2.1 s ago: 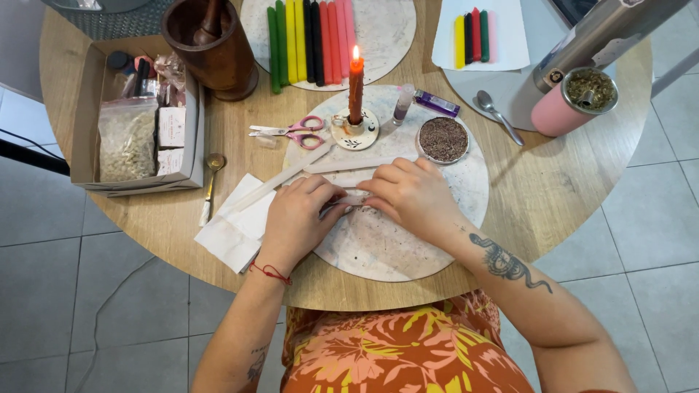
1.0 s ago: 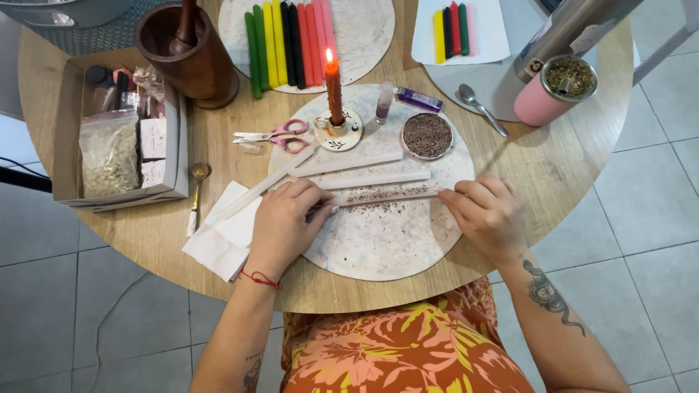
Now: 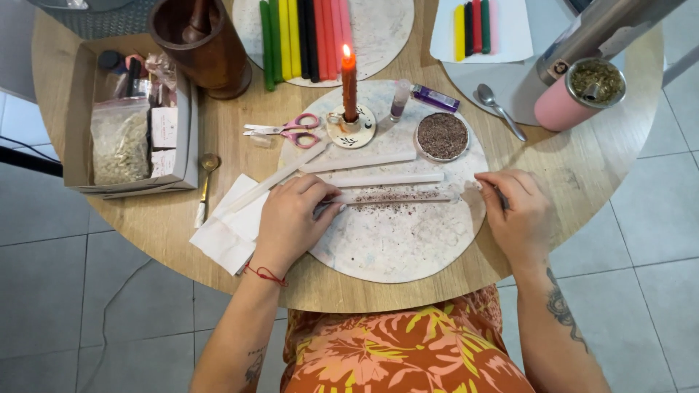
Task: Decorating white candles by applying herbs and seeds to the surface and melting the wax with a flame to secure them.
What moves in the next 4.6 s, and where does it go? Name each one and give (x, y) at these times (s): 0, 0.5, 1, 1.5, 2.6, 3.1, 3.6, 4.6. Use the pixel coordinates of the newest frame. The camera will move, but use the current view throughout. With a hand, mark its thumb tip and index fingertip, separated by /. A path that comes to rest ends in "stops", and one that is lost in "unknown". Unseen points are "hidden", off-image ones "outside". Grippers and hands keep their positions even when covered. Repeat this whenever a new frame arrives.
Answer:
plain white taper candle: (272, 181) (272, 181) (265, 185) (402, 136) (416, 88) (415, 88) (415, 97) (513, 153)
herb-coated white candle: (389, 196) (374, 197) (372, 199) (384, 199) stops
right hand: (483, 180)/(479, 177) (363, 165)/(359, 164) (297, 148)/(301, 150) (428, 135)/(425, 103) (399, 84)/(391, 65) (398, 86)/(389, 66) (405, 85)/(398, 69) (511, 168)/(520, 128)

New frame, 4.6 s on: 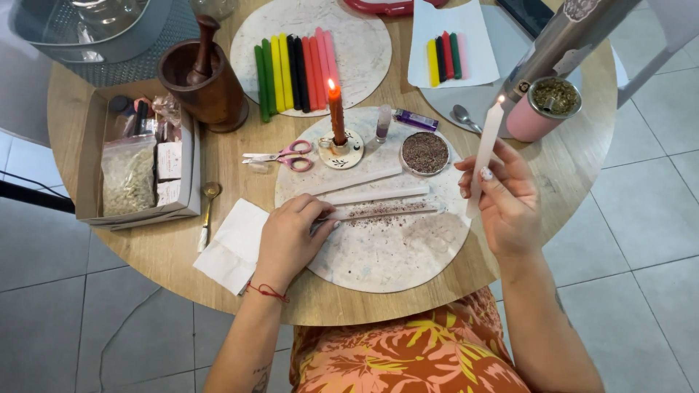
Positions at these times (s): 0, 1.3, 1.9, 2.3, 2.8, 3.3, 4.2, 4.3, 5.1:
plain white taper candle: (484, 158) (503, 199) (505, 195) stops
right hand: (486, 173)/(489, 138) (503, 200)/(497, 193) (507, 189)/(482, 189) (502, 187)/(482, 190) (502, 185)/(481, 189) (502, 184)/(480, 192) stops

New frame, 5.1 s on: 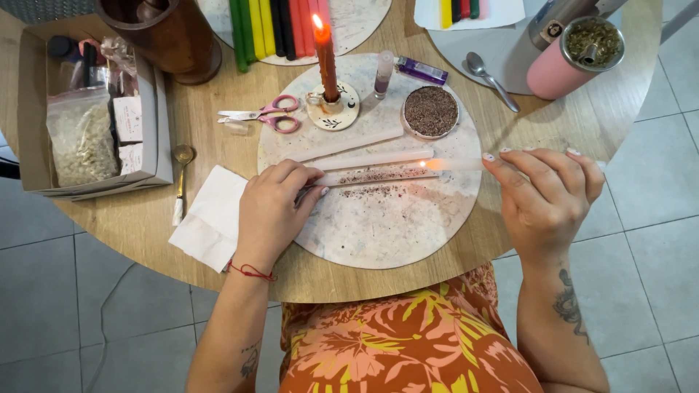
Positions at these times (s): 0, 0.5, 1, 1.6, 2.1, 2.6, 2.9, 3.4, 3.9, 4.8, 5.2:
right hand: (518, 152)/(487, 162) (515, 148)/(486, 161) (516, 149)/(487, 161) (514, 149)/(486, 162) (515, 149)/(487, 162) (515, 149)/(486, 162) (516, 148)/(486, 161) (506, 146)/(481, 159) stops

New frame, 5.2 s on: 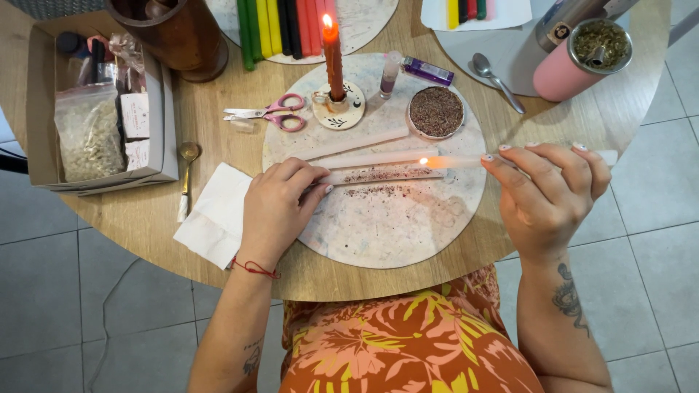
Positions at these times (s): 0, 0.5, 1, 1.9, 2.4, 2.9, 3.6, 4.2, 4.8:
plain white taper candle: (522, 160) (519, 159) (518, 159) (517, 158) (517, 156) (517, 155) (515, 156) (510, 154) (504, 154)
right hand: (507, 145)/(486, 162) (507, 144)/(483, 161) (506, 142)/(483, 161) (500, 143)/(482, 161) (501, 141)/(483, 159) (504, 140)/(482, 159) (503, 142)/(479, 161) (496, 139)/(474, 160) (493, 138)/(468, 158)

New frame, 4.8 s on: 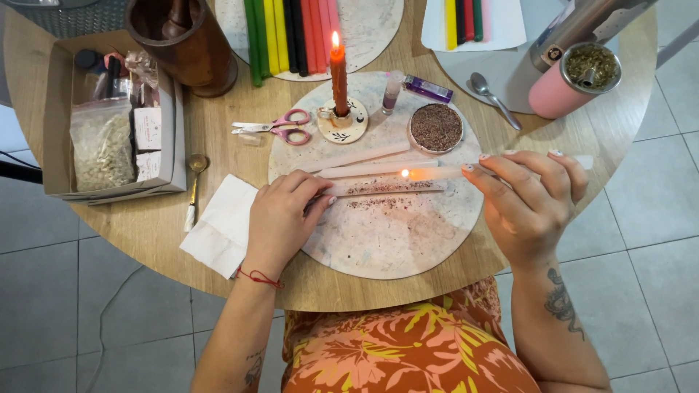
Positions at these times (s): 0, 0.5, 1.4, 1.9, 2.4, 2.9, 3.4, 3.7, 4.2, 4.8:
right hand: (490, 153)/(467, 172) (486, 155)/(464, 172) (482, 149)/(459, 169) (484, 151)/(459, 170) (479, 150)/(458, 170) (477, 149)/(455, 166) (477, 153)/(454, 166) (479, 153)/(453, 164) (478, 152)/(456, 164) (483, 152)/(461, 166)

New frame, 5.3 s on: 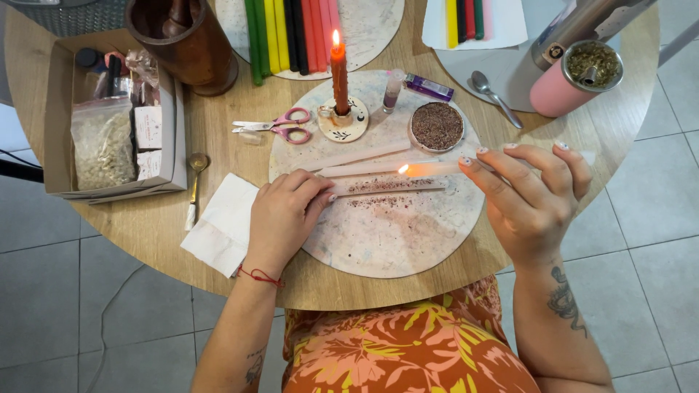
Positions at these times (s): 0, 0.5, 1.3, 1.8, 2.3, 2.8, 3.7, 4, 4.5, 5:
plain white taper candle: (500, 165) (499, 164) (490, 161) (488, 161) (484, 161) (483, 161) (482, 160) (480, 158) stops
right hand: (485, 151)/(463, 165) (485, 151)/(463, 165) (479, 151)/(453, 159) (479, 151)/(450, 162) (476, 151)/(448, 162) (469, 152)/(447, 163) (474, 152)/(445, 162) (474, 149)/(444, 159) (472, 147)/(444, 159) (468, 147)/(442, 158)

